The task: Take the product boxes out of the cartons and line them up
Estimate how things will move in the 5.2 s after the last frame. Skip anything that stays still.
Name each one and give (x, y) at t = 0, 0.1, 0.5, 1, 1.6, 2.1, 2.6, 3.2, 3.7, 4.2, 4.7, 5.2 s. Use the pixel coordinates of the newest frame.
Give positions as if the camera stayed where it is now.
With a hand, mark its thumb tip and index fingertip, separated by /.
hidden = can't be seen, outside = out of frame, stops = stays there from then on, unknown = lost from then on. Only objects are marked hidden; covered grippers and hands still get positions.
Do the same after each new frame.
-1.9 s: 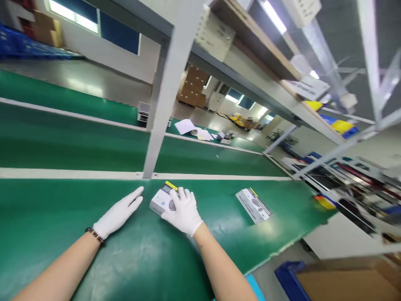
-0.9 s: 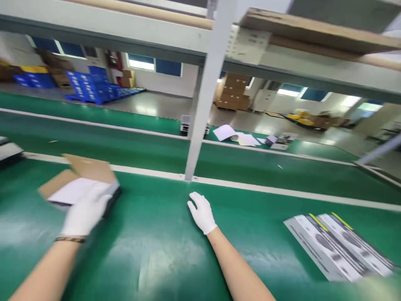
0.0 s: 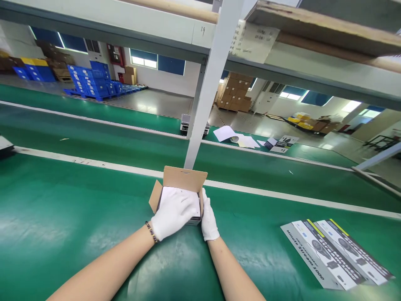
black and white product box: (180, 201) (179, 201) (176, 202) (179, 201) (185, 193) (180, 190) (183, 188) (183, 188) (183, 188) (227, 221) (320, 246) (332, 255)
black and white product box: (47, 179) (47, 179) (47, 179) (47, 179) (47, 179) (47, 179) (47, 179) (47, 179) (47, 179) hidden hidden (89, 187)
left hand: (195, 209)/(193, 208) (200, 215)/(198, 202) (188, 201)/(194, 197) (163, 201)/(160, 184) (195, 209)/(198, 196) (172, 189)/(168, 189) unknown
right hand: (206, 198)/(201, 187) (208, 197)/(201, 187) (188, 203)/(189, 192) (184, 204)/(185, 195) (203, 176)/(199, 178) (191, 195)/(193, 187) (191, 195)/(192, 192) (185, 198)/(180, 193) (184, 193)/(180, 196) (210, 220)/(217, 205) (300, 233)/(309, 228) (206, 202)/(204, 196)

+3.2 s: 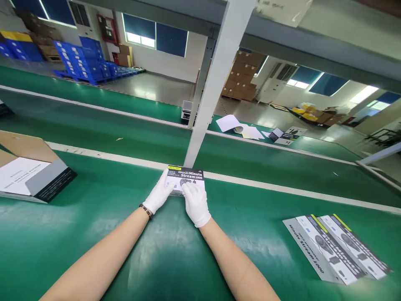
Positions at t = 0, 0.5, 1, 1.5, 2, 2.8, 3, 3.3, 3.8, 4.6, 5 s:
black and white product box: (185, 182) (182, 181) (232, 217) (330, 245) (340, 251) stops
black and white product box: (31, 173) (31, 173) hidden hidden (80, 182) (179, 187) (177, 187) (181, 187) (182, 185) (182, 186) (184, 183)
left hand: (174, 180)/(170, 168) (175, 181)/(172, 167) (180, 198)/(184, 193) unknown
right hand: (186, 192)/(181, 186) (186, 187)/(181, 189) (211, 214)/(219, 199) (303, 228)/(312, 223) (208, 196)/(206, 190) (185, 198)/(181, 188) (186, 197)/(181, 188) (188, 198)/(181, 189) (212, 162)/(211, 157) (200, 186)/(197, 184) (197, 188)/(195, 183)

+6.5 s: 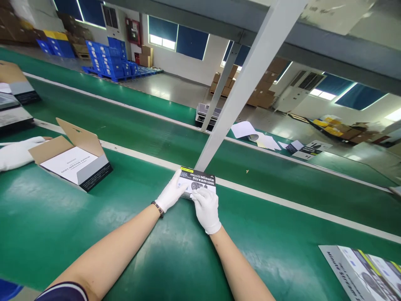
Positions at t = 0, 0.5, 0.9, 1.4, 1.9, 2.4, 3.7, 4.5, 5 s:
black and white product box: (197, 185) (196, 184) (206, 203) (327, 283) (358, 290) stops
black and white product box: (75, 162) (75, 162) (75, 162) (109, 169) (136, 174) (184, 186) (205, 185) (200, 186) (201, 186)
left hand: (188, 183)/(185, 168) (186, 183)/(182, 169) (195, 193)/(195, 181) unknown
right hand: (195, 194)/(191, 193) (196, 193)/(191, 192) (192, 209)/(193, 190) (302, 256)/(310, 247) (265, 219)/(261, 213) (200, 200)/(203, 183) unknown

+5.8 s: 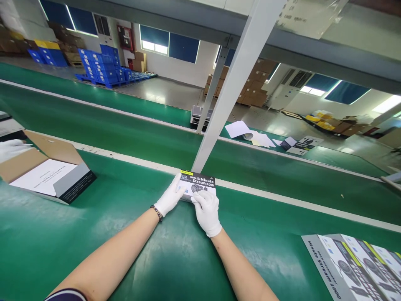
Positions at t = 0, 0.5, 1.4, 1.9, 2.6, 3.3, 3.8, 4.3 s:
black and white product box: (197, 187) (196, 188) (320, 268) (328, 271) stops
black and white product box: (51, 173) (51, 173) (120, 184) (154, 190) (192, 192) (194, 189) (191, 197) (193, 187)
right hand: (196, 197)/(191, 196) (194, 191)/(196, 183) (301, 247)/(310, 238) (213, 208)/(209, 198) (197, 203)/(193, 194) (217, 182)/(208, 179) (205, 198)/(204, 191) (204, 193)/(200, 187)

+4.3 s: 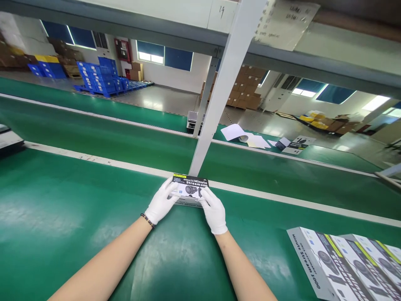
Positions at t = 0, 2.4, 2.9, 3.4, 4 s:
black and white product box: (189, 191) hidden hidden (302, 252) (302, 252)
black and white product box: hidden (28, 185) (27, 182) (150, 203) (191, 196)
left hand: (178, 192)/(178, 184) (186, 198)/(187, 190) (71, 186)/(56, 182) (176, 230)/(171, 211) unknown

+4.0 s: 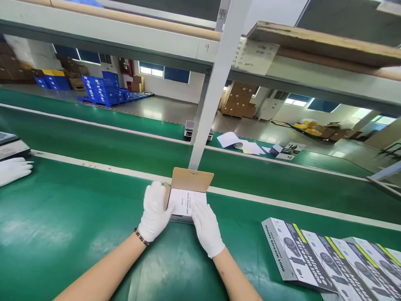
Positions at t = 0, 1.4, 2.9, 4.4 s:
black and white product box: (188, 199) (189, 196) (192, 194) (215, 237)
right hand: (195, 214)/(188, 203) (200, 202)/(199, 195) (195, 207)/(190, 198) (196, 229)/(202, 210)

